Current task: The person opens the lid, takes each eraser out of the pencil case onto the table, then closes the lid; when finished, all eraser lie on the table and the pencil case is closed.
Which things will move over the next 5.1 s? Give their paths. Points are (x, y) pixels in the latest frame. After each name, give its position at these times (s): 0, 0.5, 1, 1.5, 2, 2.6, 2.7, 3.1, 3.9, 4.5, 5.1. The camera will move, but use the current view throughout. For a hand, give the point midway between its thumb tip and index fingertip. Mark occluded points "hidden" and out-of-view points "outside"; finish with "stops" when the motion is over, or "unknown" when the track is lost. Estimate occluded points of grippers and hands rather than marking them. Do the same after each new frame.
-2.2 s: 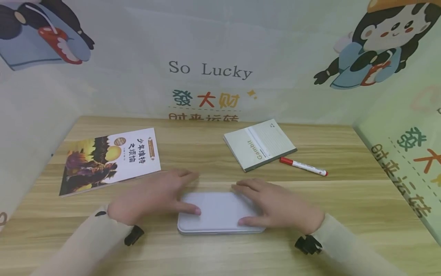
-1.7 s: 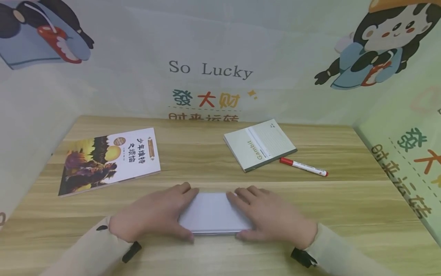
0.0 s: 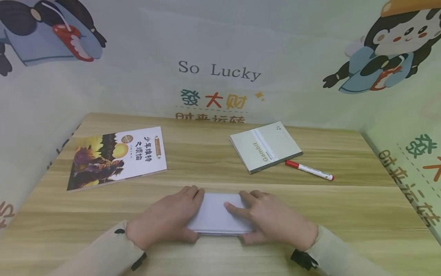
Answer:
white plastic pencil case: (223, 214) (223, 214) (226, 211) (228, 211) (228, 209) (228, 200) (229, 199) (229, 197) stops
left hand: (197, 208) (198, 207) (199, 205) (194, 203) (188, 199) stops
right hand: (227, 214) (228, 214) (237, 210) (251, 203) (255, 188) (261, 166) (262, 165) (260, 163) (254, 169) (246, 189) (237, 201)

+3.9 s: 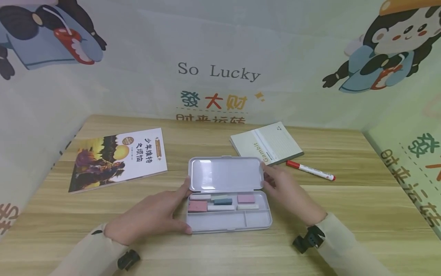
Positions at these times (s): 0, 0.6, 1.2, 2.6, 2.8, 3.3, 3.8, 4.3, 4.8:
small white eraser: (248, 206) (248, 206) (246, 207) (291, 199) (290, 198) stops
right hand: (254, 169) (246, 190) (238, 201) (280, 189) (278, 188) (277, 187) (247, 198) (240, 199) (239, 202)

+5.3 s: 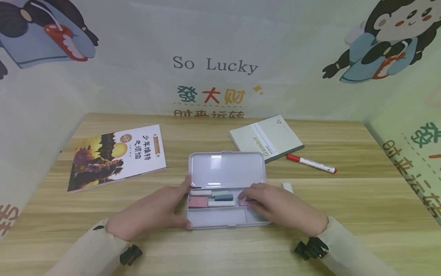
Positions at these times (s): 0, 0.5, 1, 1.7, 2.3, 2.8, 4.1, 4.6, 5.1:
light pink eraser: (245, 201) (254, 197) (293, 190) (307, 192) stops
blue eraser: (223, 198) (223, 198) (223, 198) (223, 198) (223, 198) (223, 198) (221, 196) (229, 192) (238, 188)
right hand: (237, 199) (244, 191) (282, 182) (296, 184) (294, 185) (288, 175) (214, 193) (215, 195) (234, 183)

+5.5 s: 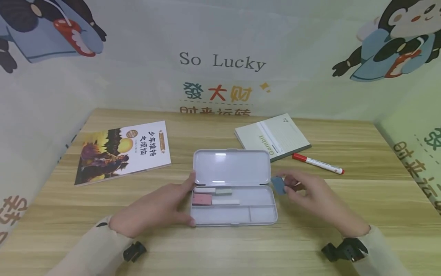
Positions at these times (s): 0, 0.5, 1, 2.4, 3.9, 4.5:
blue eraser: (278, 185) (321, 189) (330, 194) hidden (330, 195) (330, 195)
right hand: (271, 180) (311, 182) (320, 188) (277, 178) (219, 194) (217, 195)

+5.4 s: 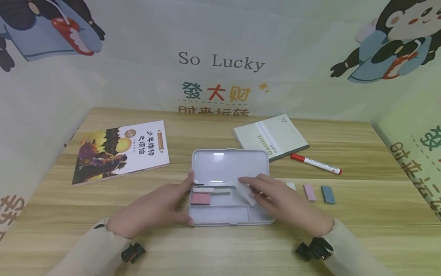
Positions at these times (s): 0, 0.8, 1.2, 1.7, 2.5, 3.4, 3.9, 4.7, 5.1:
long white eraser: (245, 192) (326, 184) (349, 190) (354, 195) (351, 195) stops
right hand: (239, 184) (314, 176) (336, 180) (339, 185) (338, 185) (302, 172) (241, 184) (216, 189) (216, 189)

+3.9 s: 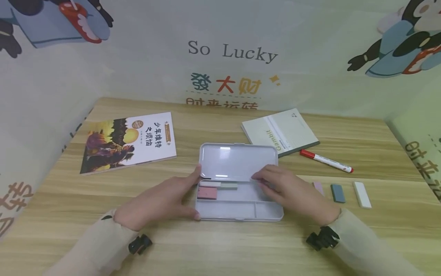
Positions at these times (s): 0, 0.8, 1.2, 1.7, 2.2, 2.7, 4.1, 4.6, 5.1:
pale green eraser: (229, 186) (227, 185) (227, 185) (238, 189) (265, 189) (303, 210) (304, 213) stops
right hand: (249, 180) (222, 184) (222, 184) (234, 186) (261, 189) (295, 205) (297, 211) (297, 212) (293, 198)

